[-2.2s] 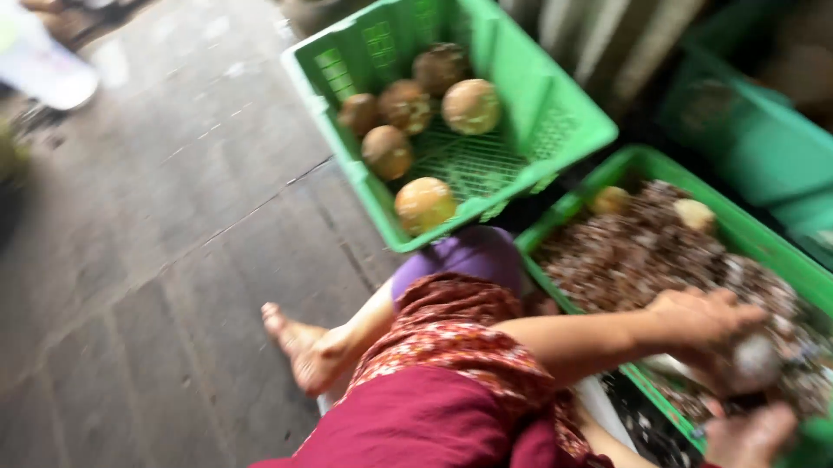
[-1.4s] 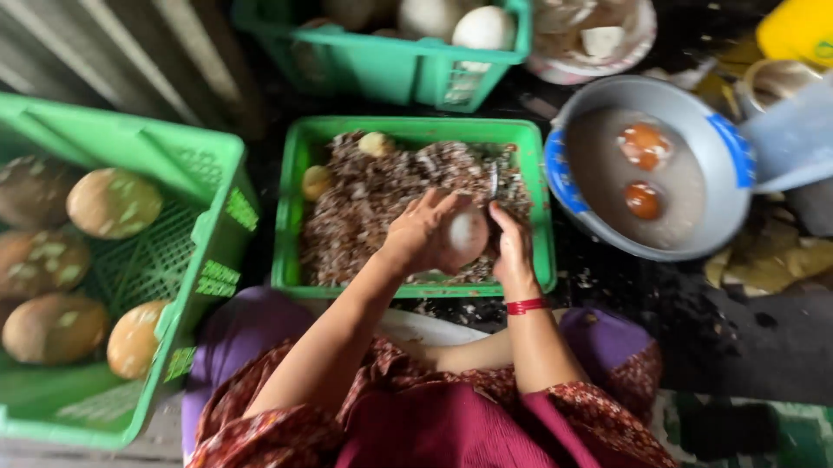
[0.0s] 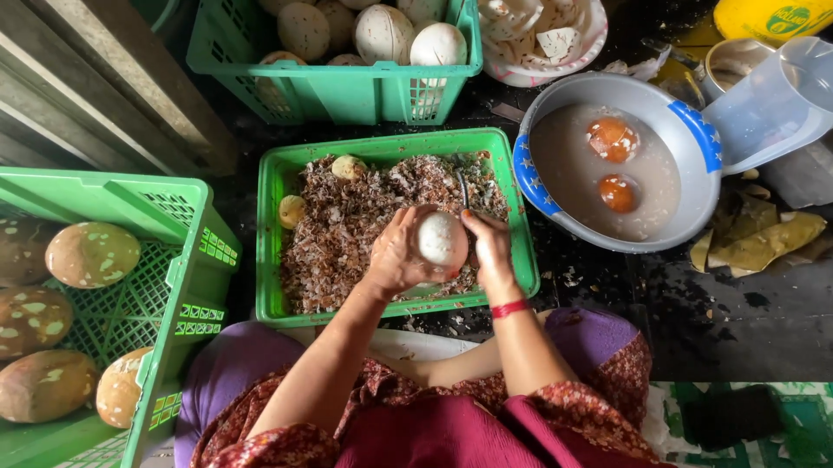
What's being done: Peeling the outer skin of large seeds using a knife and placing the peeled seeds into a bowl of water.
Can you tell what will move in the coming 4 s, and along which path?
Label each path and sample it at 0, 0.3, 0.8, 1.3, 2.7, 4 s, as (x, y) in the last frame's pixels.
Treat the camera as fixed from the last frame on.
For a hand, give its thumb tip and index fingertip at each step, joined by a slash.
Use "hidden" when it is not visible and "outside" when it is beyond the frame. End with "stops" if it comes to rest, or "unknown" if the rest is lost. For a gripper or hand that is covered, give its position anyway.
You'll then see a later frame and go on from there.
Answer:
left hand: (453, 277)/(430, 205) (444, 280)/(425, 205) (439, 279)/(443, 221) (450, 272)/(419, 196) (449, 264)/(421, 207) (455, 277)/(415, 205)
right hand: (457, 213)/(453, 218) (462, 212)/(455, 225) (466, 215)/(455, 219) (454, 213)/(447, 229) (430, 220)/(435, 215) (450, 215)/(447, 221)

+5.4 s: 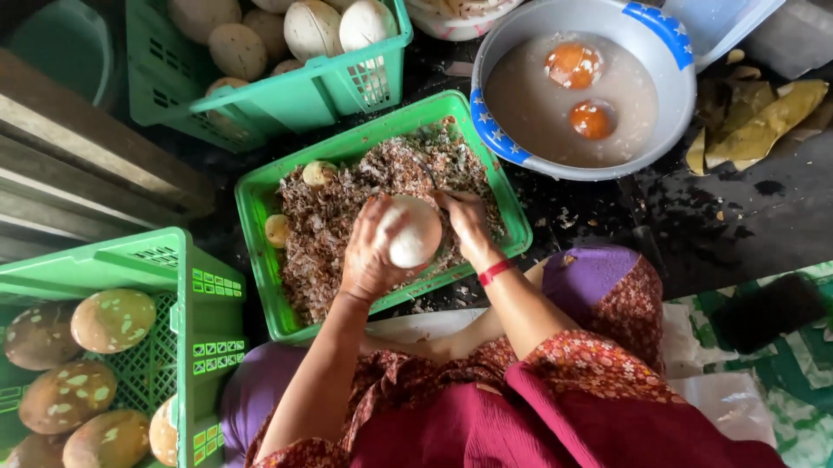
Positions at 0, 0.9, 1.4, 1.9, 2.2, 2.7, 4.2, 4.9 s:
black peeling knife: (431, 181) (427, 180) (368, 244) (421, 168) (410, 187) (363, 229) (394, 235) hidden
left hand: (426, 266)/(404, 212) (426, 259)/(398, 195) (408, 241)/(388, 195) (426, 259)/(396, 207) (429, 261)/(388, 201) (426, 255)/(394, 204) (425, 256)/(392, 198) (412, 246)/(394, 195)
right hand: (426, 195)/(423, 201) (418, 200)/(414, 202) (399, 236)/(398, 232) (416, 202)/(418, 207) (411, 209)/(414, 212) (391, 236)/(388, 228) (400, 235)/(399, 229) (413, 216)/(412, 215)

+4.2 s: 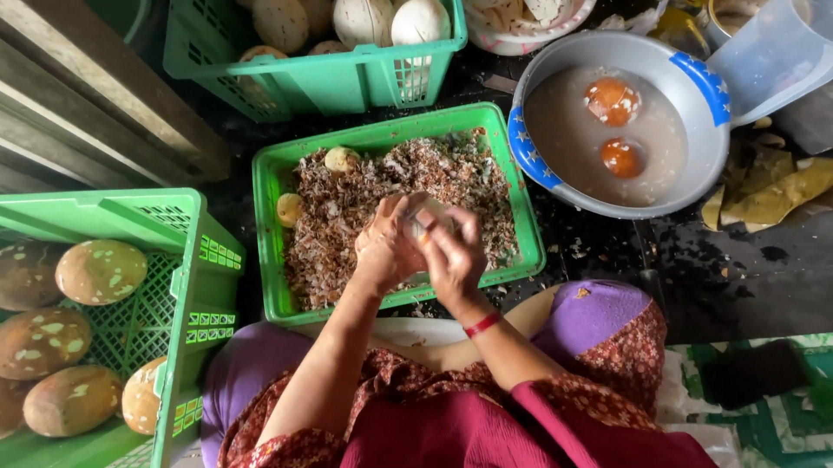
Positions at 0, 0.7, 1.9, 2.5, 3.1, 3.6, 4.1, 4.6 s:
white peeled coconut: (422, 226) (423, 219) (423, 221) (434, 222) (424, 218) (438, 171) (543, 138) (527, 160)
black peeling knife: (416, 224) hidden (407, 198) (455, 168) (438, 190) (546, 127) (746, 180) (731, 177)
left hand: (440, 250)/(417, 185) (432, 238)/(423, 183) (443, 246)/(416, 182) (451, 253)/(427, 184) (445, 255)/(424, 184) (480, 187)/(434, 123) (562, 163)/(572, 104) (528, 105)/(520, 113)
right hand: (423, 224)/(422, 217) (437, 208)/(436, 206) (428, 210)/(427, 206) (451, 185)/(446, 188) (436, 204)/(432, 208) (546, 143)/(533, 140) (768, 176)/(737, 163) (753, 172)/(723, 161)

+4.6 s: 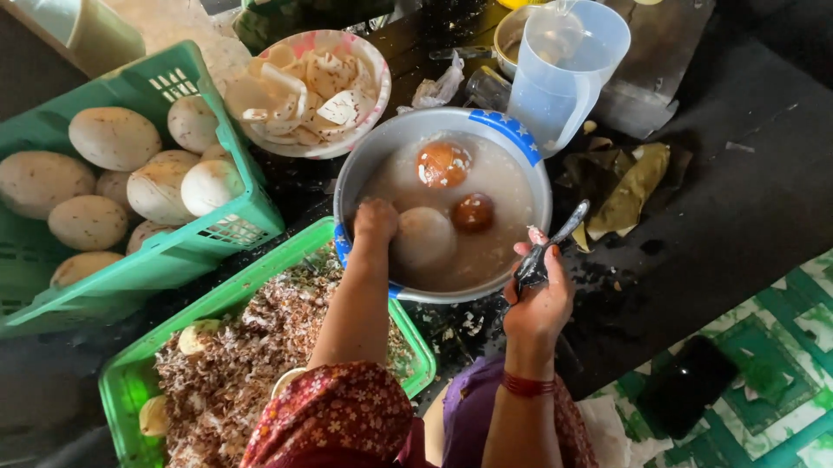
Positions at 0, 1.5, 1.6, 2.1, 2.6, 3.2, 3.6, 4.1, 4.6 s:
white peeled coconut: (422, 239) (292, 193) (222, 189) (114, 242) (112, 257) stops
black peeling knife: (547, 250) (535, 263) (529, 268) (518, 263) (443, 271) (331, 367) (360, 319) (375, 328) (347, 321)
white plastic pipe ring: (289, 385) (289, 385) (289, 385) (289, 385) (289, 385) (317, 422) (346, 386) (351, 378) (353, 393)
left hand: (389, 203)/(388, 211) (320, 223)/(238, 175) (264, 217)/(165, 177) (122, 244)/(56, 217) (212, 308)/(187, 296) (301, 467)/(292, 458) (349, 466)/(338, 467) (358, 467)/(346, 465) (356, 462)/(350, 461)
right hand: (557, 245)/(537, 232) (544, 256)/(532, 244) (539, 259)/(528, 246) (524, 259)/(513, 243) (441, 273)/(435, 262) (336, 401)/(336, 365) (375, 356)/(361, 338) (376, 364)/(379, 326) (378, 350)/(369, 329)

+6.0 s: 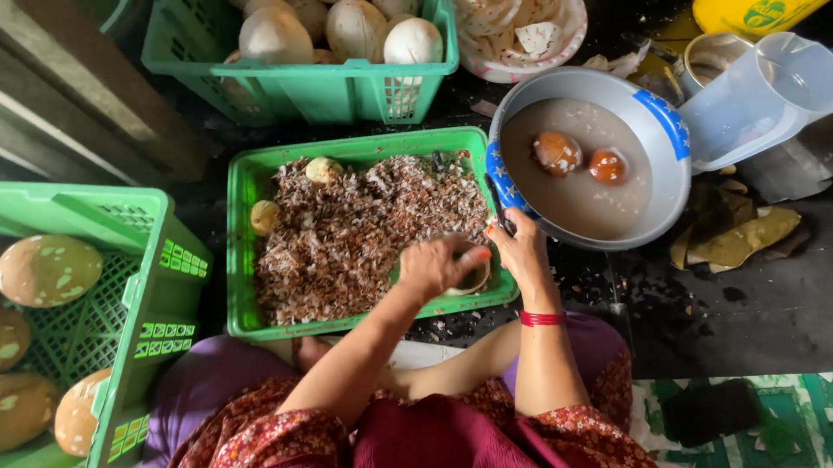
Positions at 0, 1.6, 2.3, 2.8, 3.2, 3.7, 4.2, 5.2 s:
black peeling knife: (497, 208) (572, 183) (576, 178) (574, 182) (578, 177) (575, 190) (487, 222) (420, 235)
white plastic pipe ring: (466, 270) (475, 266) (501, 266) (464, 194) (425, 194) (415, 238) (410, 252) (406, 268)
left hand: (482, 258)/(455, 235) (412, 159)/(416, 160) (508, 297)/(501, 243) (480, 213)/(455, 180) (441, 207)/(415, 169) (434, 257)/(414, 215) (437, 314)/(436, 311) (142, 272)/(119, 252)
right hand: (493, 230)/(494, 223) (543, 191)/(546, 189) (546, 190)/(551, 187) (544, 192)/(549, 188) (547, 190)/(552, 185) (543, 200)/(548, 194) (495, 241)/(499, 234) (429, 264)/(431, 239)

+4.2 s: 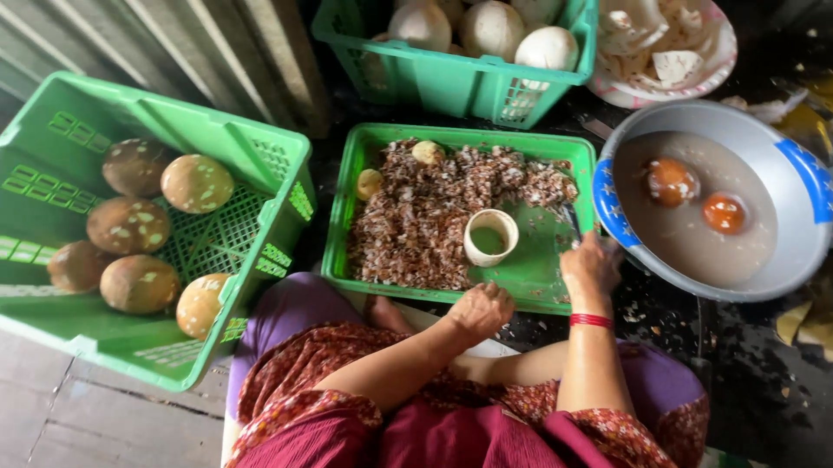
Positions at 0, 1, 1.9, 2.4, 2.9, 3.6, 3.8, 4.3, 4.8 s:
black peeling knife: (574, 227) (506, 224) (501, 235) (494, 231) (496, 235) (504, 233) (500, 233) (509, 235) (519, 233)
white plastic pipe ring: (491, 238) (482, 254) (479, 263) (480, 265) (483, 266) (496, 268) (491, 267) (500, 268) (504, 294)
dark brown unpeeled coconut: (137, 168) (137, 168) (137, 168) (137, 168) (137, 168) (121, 182) (125, 177) (127, 176) (165, 156)
brown oval unpeeled coconut: (139, 283) (139, 283) (209, 264) stops
left hand: (504, 304)/(504, 301) (269, 195)/(257, 172) (189, 251)/(176, 244) (152, 224)/(115, 215) (148, 206)/(95, 158) (131, 202)/(102, 163) (145, 199)/(91, 171) (134, 199)/(111, 150) (180, 161)/(120, 140)
right hand: (579, 247)/(582, 242) (508, 253)/(516, 230) (504, 256)/(506, 245) (502, 255)/(502, 243) (505, 259)/(501, 248) (516, 262)/(512, 246) (510, 261)/(508, 246) (520, 260)/(513, 249) (518, 282)/(516, 288)

